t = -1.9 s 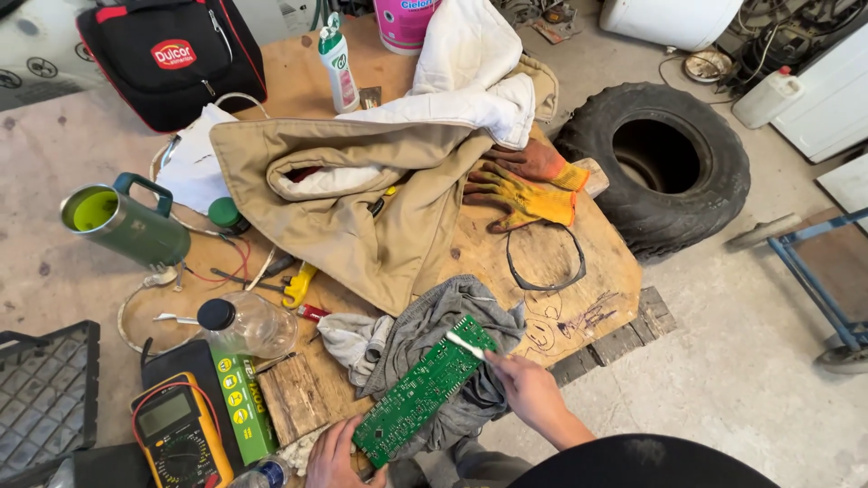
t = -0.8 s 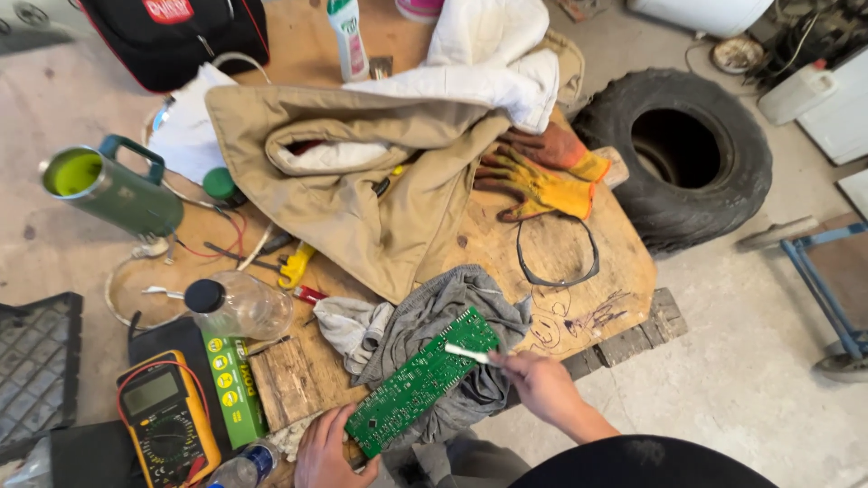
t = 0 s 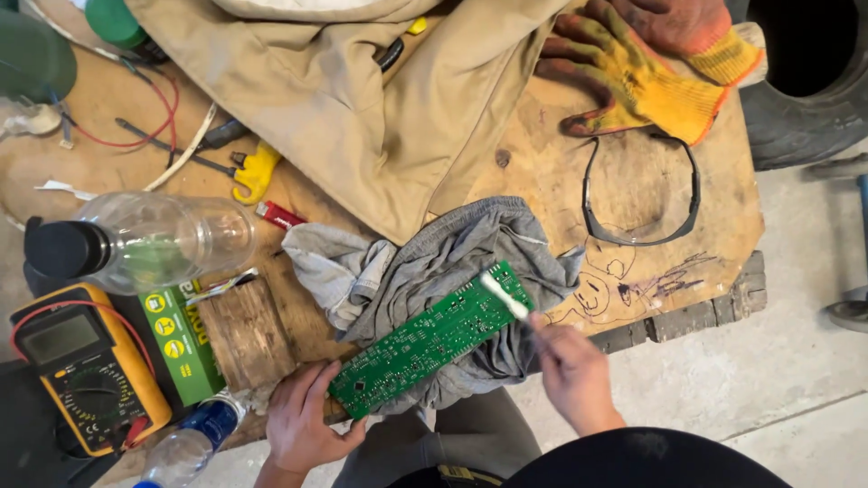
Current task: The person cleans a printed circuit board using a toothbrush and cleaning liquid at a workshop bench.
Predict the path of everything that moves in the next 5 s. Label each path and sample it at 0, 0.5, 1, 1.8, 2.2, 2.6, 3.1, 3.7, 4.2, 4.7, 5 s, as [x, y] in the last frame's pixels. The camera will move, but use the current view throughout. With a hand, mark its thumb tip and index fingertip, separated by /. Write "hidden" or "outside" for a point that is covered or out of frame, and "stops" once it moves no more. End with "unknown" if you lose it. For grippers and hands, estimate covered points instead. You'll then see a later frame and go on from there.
white toothbrush with dark handle: [519, 310] [475, 340] [450, 371] [528, 354] [517, 363] [516, 359] [485, 383] [426, 419] [493, 381] [468, 387] [474, 374]
left hand: [359, 415]/[334, 366] [361, 415]/[335, 365] [364, 416]/[340, 363] [369, 412]/[346, 360] [373, 411]/[349, 360] [374, 406]/[352, 353] [383, 402]/[364, 349] [386, 404]/[367, 346] [389, 398]/[357, 338] [394, 395]/[366, 337] [394, 395]/[367, 335]
right hand: [538, 346]/[530, 340] [506, 352]/[503, 350] [493, 383]/[477, 373] [554, 370]/[553, 352] [536, 387]/[535, 370] [525, 398]/[517, 393] [505, 406]/[502, 392] [458, 439]/[451, 427] [498, 413]/[500, 396] [482, 417]/[482, 401] [490, 404]/[489, 386]

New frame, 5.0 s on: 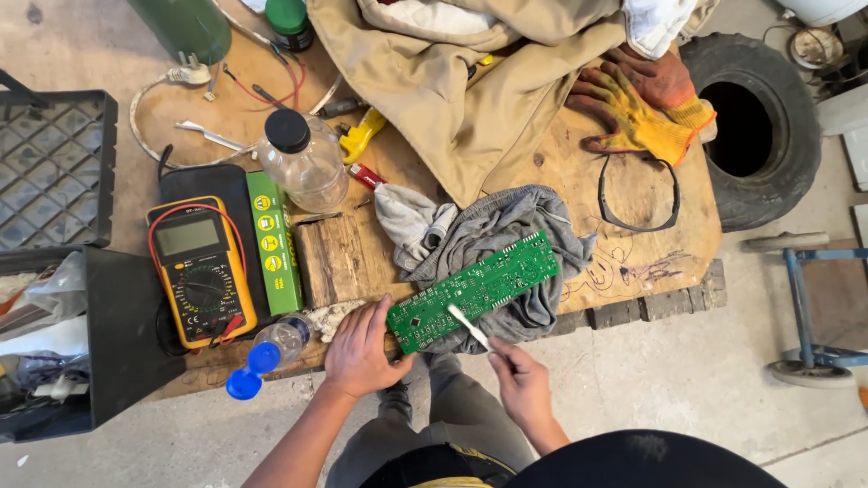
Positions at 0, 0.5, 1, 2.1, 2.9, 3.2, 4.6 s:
white toothbrush with dark handle: [477, 333] [517, 304] [541, 304] [530, 305] [449, 332] [467, 314] [435, 320]
left hand: [409, 352]/[384, 294] [404, 354]/[380, 295] [405, 357]/[381, 297] [406, 352]/[380, 296] [411, 352]/[388, 295] [412, 349]/[389, 290] [423, 341]/[389, 278]
right hand: [493, 360]/[492, 344] [523, 335]/[522, 320] [546, 331]/[545, 321] [545, 327]/[545, 314] [478, 348]/[475, 340] [471, 349]/[467, 335] [447, 346]/[445, 337]

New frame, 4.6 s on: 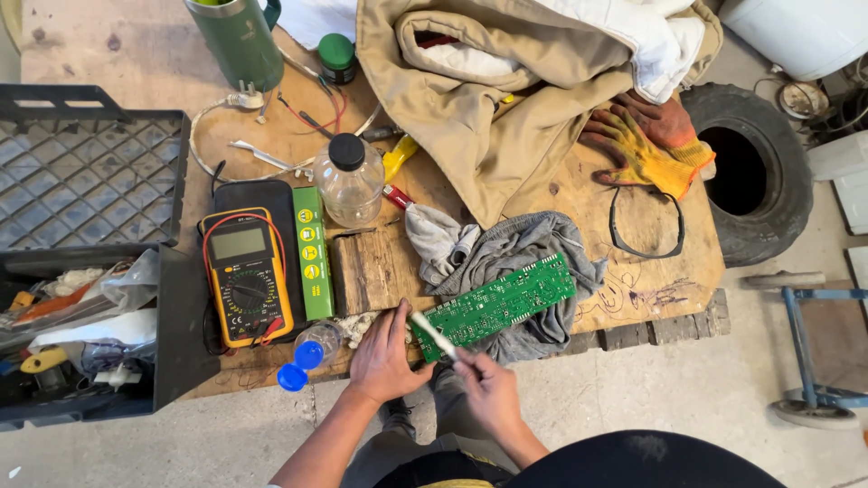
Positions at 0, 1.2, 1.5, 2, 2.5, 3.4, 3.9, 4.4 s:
white toothbrush with dark handle: [442, 343] [466, 356] [452, 348] [483, 347] [456, 366] [489, 354] [474, 363] [468, 351]
left hand: [431, 363]/[400, 299] [429, 359]/[407, 297] [428, 356]/[408, 294] [428, 353]/[411, 291] stops
right hand: [453, 370]/[452, 360] [485, 371]/[484, 362] [476, 353]/[472, 341] [501, 363]/[497, 354] [484, 380]/[482, 370] [502, 376]/[502, 367] [483, 389]/[486, 379] [479, 381]/[481, 376]

